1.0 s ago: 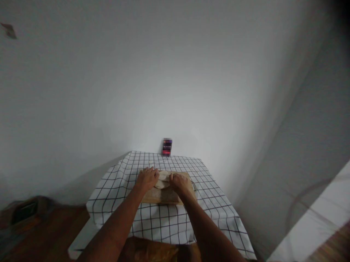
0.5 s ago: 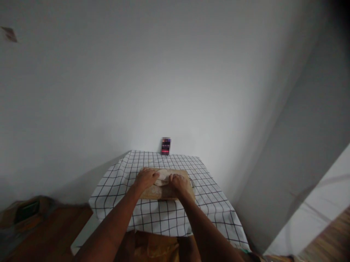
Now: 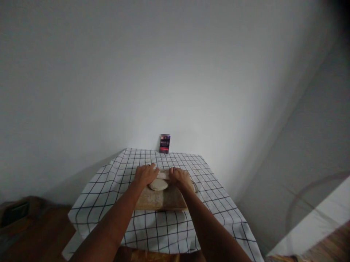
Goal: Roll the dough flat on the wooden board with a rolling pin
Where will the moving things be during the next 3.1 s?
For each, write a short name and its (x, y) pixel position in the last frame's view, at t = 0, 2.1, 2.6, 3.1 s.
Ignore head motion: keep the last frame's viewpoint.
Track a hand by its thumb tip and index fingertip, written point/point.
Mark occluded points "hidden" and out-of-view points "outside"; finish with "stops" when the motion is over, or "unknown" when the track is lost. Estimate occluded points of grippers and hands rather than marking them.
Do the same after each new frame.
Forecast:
pale wooden rolling pin: (164, 175) (162, 186) (161, 192) (163, 187)
left hand: (156, 169)/(156, 171) (155, 177)/(156, 176) (154, 186)/(153, 183) (155, 183)/(155, 180)

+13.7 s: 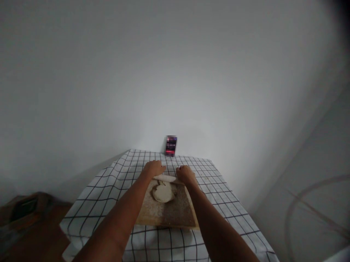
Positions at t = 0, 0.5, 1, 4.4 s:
pale wooden rolling pin: (168, 179) (168, 185) (168, 198) (168, 180)
left hand: (165, 167)/(160, 171) (164, 179)/(160, 182) (161, 198)/(160, 186) (163, 169)/(159, 172)
right hand: (179, 169)/(179, 172) (180, 181)/(179, 184) (179, 199)/(180, 196) (180, 176)/(177, 174)

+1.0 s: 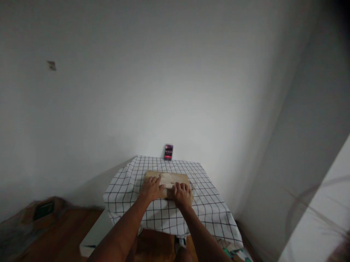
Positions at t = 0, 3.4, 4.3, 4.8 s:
pale wooden rolling pin: (167, 187) (167, 177) (168, 180) (168, 184)
left hand: (163, 187)/(161, 180) (163, 169)/(161, 172) (161, 174)/(160, 177) (160, 181)/(162, 181)
right hand: (175, 187)/(175, 187) (176, 174)/(174, 174) (176, 178)/(176, 180) unknown

